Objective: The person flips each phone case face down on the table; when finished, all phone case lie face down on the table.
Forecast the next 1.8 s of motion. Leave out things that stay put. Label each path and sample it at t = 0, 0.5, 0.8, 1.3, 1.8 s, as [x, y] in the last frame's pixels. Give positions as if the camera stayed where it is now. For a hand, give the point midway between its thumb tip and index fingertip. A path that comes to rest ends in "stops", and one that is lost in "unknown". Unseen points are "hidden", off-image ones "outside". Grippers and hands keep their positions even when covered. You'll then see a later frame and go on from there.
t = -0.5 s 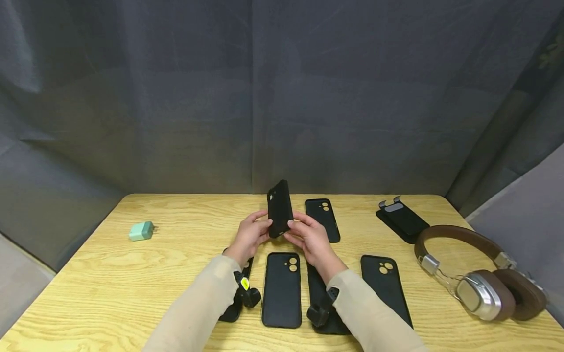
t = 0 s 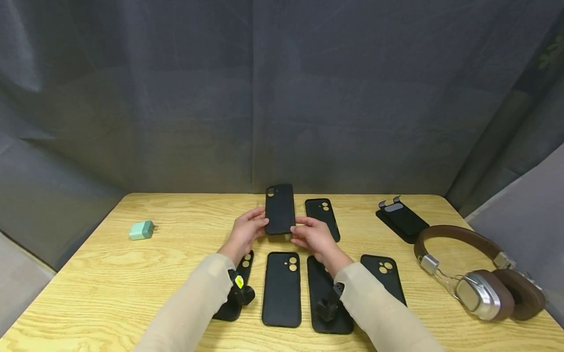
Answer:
black phone case: [280, 209] [280, 215] [280, 219] stops
left hand: [276, 213] [276, 220] [275, 223] stops

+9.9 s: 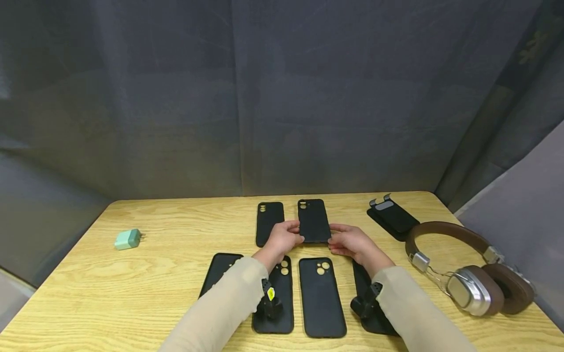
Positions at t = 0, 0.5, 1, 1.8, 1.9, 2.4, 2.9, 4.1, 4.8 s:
black phone case: [218, 273] [218, 273] [218, 273] [218, 273] [218, 273] [218, 273] [218, 273] [207, 301] [203, 293]
left hand: [310, 228] [310, 230] [309, 231] [306, 230] [302, 231] [248, 239] [216, 260] [218, 270] [213, 259]
right hand: [336, 231] [335, 233] [333, 236] [327, 230] [322, 232] [285, 264] [254, 291] [244, 294] [236, 293]

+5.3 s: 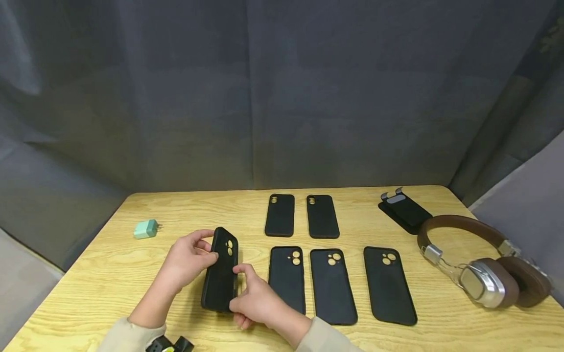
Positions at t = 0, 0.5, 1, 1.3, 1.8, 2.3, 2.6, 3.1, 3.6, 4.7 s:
black phone case: [220, 270] [225, 277] [230, 277] [231, 277] [235, 276] [236, 273] [238, 265] [236, 262] [230, 262] [224, 278]
left hand: [225, 241] [233, 249] [245, 252] [246, 252] [249, 250] [246, 249] [244, 254] [239, 254] [226, 255] [221, 272]
right hand: [240, 284] [240, 292] [240, 288] [243, 281] [235, 285] [237, 281] [238, 276] [243, 275] [250, 275] [245, 285]

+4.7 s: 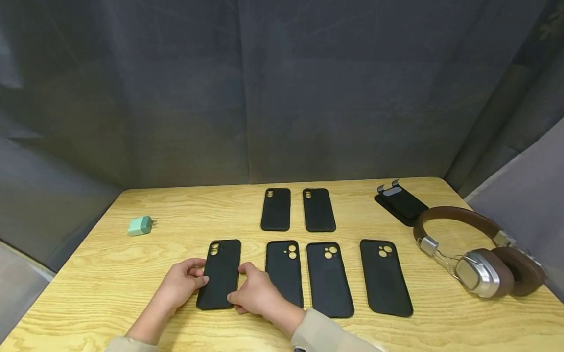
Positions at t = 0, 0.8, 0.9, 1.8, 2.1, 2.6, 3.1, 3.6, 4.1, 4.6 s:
black phone case: [285, 276] [285, 276] [285, 276] [285, 276] [285, 276] [285, 276] [284, 277] [281, 276] [280, 272] [272, 264]
left hand: [217, 268] [215, 255] [218, 251] [261, 253] [269, 255] [275, 255] [276, 253] [276, 254] [273, 249] [267, 240]
right hand: [241, 281] [245, 272] [248, 269] [295, 271] [306, 279] [309, 283] [306, 284] [306, 283] [307, 279] [296, 274]

